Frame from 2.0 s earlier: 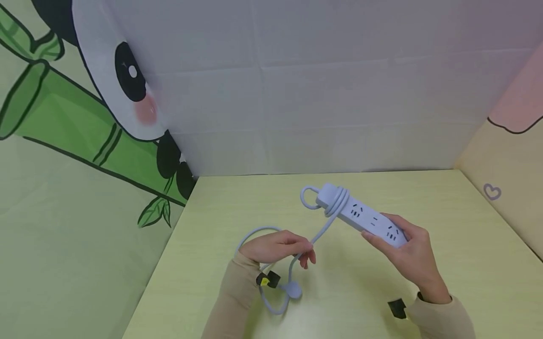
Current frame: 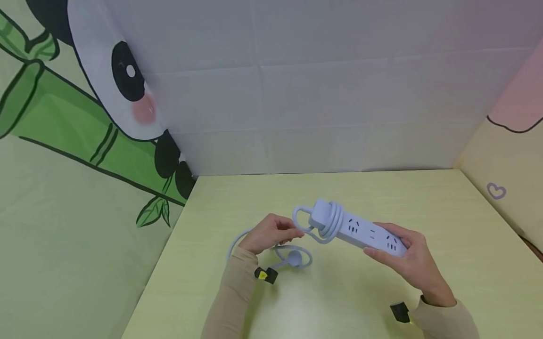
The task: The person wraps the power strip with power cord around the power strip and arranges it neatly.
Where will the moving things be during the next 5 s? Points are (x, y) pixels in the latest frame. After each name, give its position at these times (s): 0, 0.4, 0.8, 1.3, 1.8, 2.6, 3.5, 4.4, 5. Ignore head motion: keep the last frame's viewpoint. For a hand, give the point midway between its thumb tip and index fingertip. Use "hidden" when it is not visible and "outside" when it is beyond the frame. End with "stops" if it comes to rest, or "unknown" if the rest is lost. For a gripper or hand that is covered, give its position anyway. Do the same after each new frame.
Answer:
white power strip with cord: (356, 229) (353, 234) (349, 238) (347, 246) (343, 254) (340, 262) (341, 262) (338, 242) (344, 234)
left hand: (294, 235) (292, 231) (293, 227) (294, 224) (297, 226) (301, 229) (305, 234) (309, 231) (314, 238)
right hand: (360, 237) (356, 240) (352, 244) (349, 252) (345, 259) (341, 267) (341, 267) (341, 249) (348, 241)

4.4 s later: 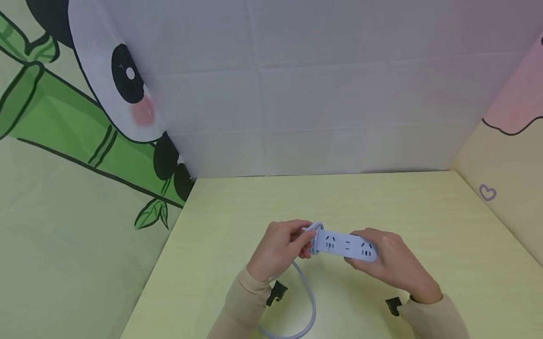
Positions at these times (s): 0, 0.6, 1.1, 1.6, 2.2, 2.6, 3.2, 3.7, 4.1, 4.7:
white power strip with cord: (337, 244) (343, 235) (345, 230) (348, 225) (350, 222) (352, 220) (360, 221) (358, 219) (354, 219) (358, 222)
left hand: (308, 232) (313, 240) (314, 248) (315, 253) (312, 261) (313, 265) (311, 269) (308, 267) (314, 267) (310, 260)
right hand: (340, 250) (347, 242) (348, 238) (351, 232) (353, 232) (356, 230) (362, 231) (360, 229) (356, 229) (361, 232)

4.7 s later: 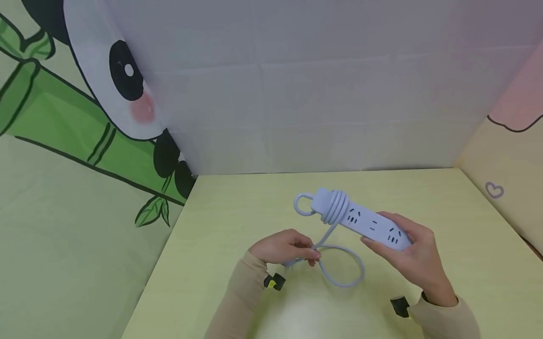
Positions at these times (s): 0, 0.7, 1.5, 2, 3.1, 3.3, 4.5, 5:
white power strip with cord: (360, 219) (357, 226) (351, 236) (348, 245) (337, 262) (332, 266) (327, 262) (325, 258)
left hand: (311, 258) (302, 250) (296, 234) (296, 231) (297, 235) (297, 237) (290, 230) (288, 231)
right hand: (363, 230) (361, 236) (355, 243) (349, 251) (337, 268) (333, 270) (333, 264) (334, 261)

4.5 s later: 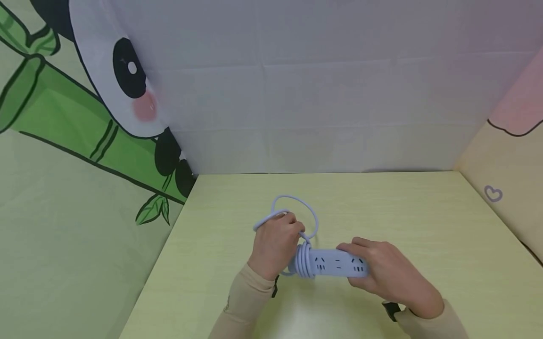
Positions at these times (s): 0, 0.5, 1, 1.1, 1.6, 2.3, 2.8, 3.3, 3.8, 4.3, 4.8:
white power strip with cord: (327, 262) (326, 258) (318, 256) (318, 255) (319, 247) (330, 237) (335, 227) (346, 215) (343, 217) (351, 213) (350, 214)
left hand: (291, 230) (289, 231) (286, 236) (285, 237) (285, 234) (292, 237) (297, 237) (311, 238) (311, 228) (314, 232) (312, 242)
right hand: (334, 264) (334, 261) (327, 260) (327, 259) (329, 252) (340, 242) (346, 235) (357, 226) (354, 226) (361, 223) (360, 223)

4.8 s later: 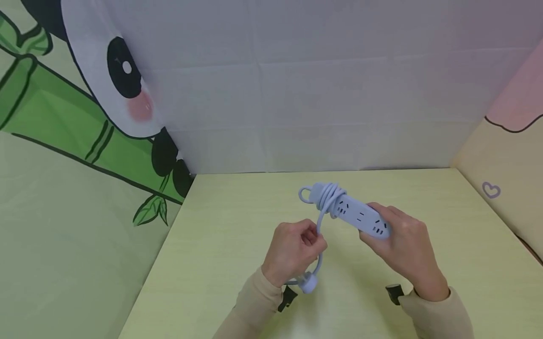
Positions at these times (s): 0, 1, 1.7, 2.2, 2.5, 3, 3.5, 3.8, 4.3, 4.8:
white power strip with cord: (349, 210) (351, 203) (357, 200) (361, 202) (355, 207) (350, 220) (350, 237) (351, 247) (350, 252) (344, 263)
left hand: (312, 238) (313, 238) (320, 244) (318, 246) (311, 234) (295, 220) (294, 223) (299, 227) stops
right hand: (359, 218) (359, 212) (362, 211) (363, 213) (358, 217) (353, 227) (353, 243) (354, 252) (353, 257) (347, 266)

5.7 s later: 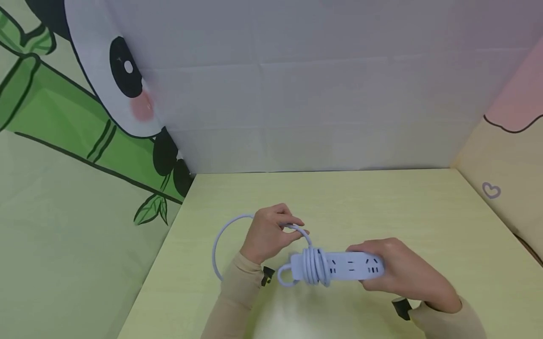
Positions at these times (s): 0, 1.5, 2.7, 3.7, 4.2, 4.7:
white power strip with cord: (337, 266) (337, 232) (347, 210) (358, 199) (360, 204) (358, 210)
left hand: (297, 230) (298, 233) (327, 221) (322, 237) (310, 241) (294, 239)
right hand: (345, 267) (346, 238) (353, 216) (362, 210) (363, 215) (361, 220)

